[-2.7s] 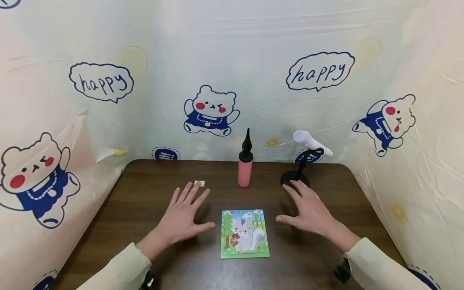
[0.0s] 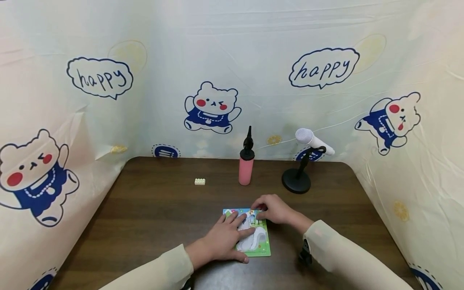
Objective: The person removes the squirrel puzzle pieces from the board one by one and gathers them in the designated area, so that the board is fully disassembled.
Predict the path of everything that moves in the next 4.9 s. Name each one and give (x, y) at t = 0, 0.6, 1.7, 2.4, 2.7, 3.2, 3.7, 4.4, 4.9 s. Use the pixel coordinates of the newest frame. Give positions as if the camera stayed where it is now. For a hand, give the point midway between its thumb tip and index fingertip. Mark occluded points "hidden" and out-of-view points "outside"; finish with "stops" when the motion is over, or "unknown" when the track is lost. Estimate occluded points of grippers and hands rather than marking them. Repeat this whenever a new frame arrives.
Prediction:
green corner puzzle piece with sun: (257, 217) (291, 211) (323, 210) stops
left hand: (247, 244) (237, 237) unknown
right hand: (247, 214) (285, 205) (314, 204) (256, 203) (241, 210) (238, 212) (237, 214) (238, 211) (241, 205)

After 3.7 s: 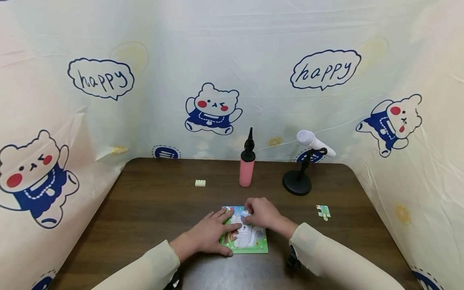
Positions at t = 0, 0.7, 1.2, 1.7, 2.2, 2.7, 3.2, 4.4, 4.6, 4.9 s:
blue sky puzzle piece: (242, 213) (244, 212) (244, 210) (278, 206) (298, 207) (300, 210) stops
right hand: (237, 216) (238, 212) (242, 206) (275, 202) (295, 204) (296, 207) (296, 208) (233, 213) (228, 218) (225, 217)

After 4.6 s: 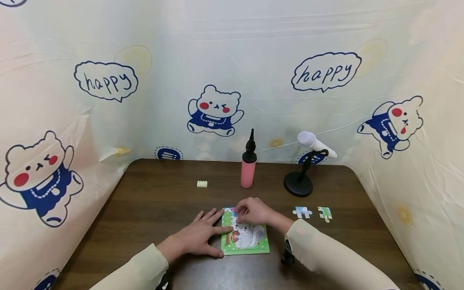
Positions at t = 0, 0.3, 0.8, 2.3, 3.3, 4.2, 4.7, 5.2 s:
corner puzzle piece with treetop: (231, 215) (231, 215) (231, 214) (255, 208) (281, 210) stops
right hand: (229, 218) (226, 218) (226, 214) (251, 203) (278, 206) (268, 209) (247, 223) (245, 227)

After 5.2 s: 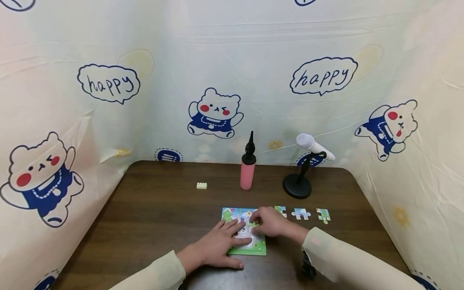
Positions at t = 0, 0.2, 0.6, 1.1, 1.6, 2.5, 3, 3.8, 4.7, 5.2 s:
puzzle piece with squirrel tail: (255, 229) (255, 228) (255, 229) (255, 227) (255, 227) (310, 229) (326, 233) (330, 234) stops
right hand: (244, 228) (244, 229) (244, 229) (245, 226) (246, 224) (302, 224) (317, 230) (320, 230) (247, 220) (236, 226)

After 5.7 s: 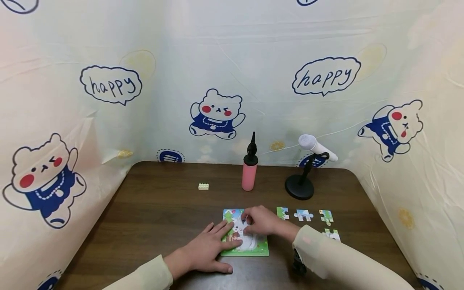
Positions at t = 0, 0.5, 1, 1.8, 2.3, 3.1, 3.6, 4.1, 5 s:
white squirrel body puzzle piece: (244, 231) (244, 232) (244, 230) (274, 227) (305, 232) (309, 236) stops
right hand: (236, 227) (236, 226) (237, 225) (267, 218) (297, 225) (299, 229) (298, 227) (261, 221) (226, 231)

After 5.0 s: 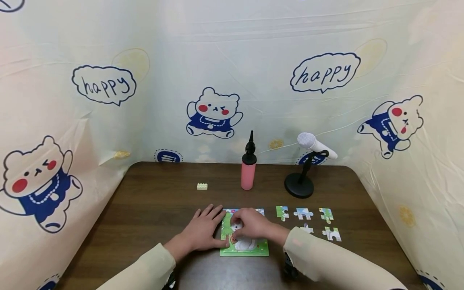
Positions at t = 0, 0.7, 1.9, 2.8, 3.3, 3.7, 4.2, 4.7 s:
green and brown puzzle piece: (228, 230) (229, 230) (253, 222) (285, 232) (285, 232) (285, 232) hidden hidden
right hand: (224, 232) (225, 229) (249, 218) (281, 229) (283, 229) (280, 226) (257, 232) (248, 240)

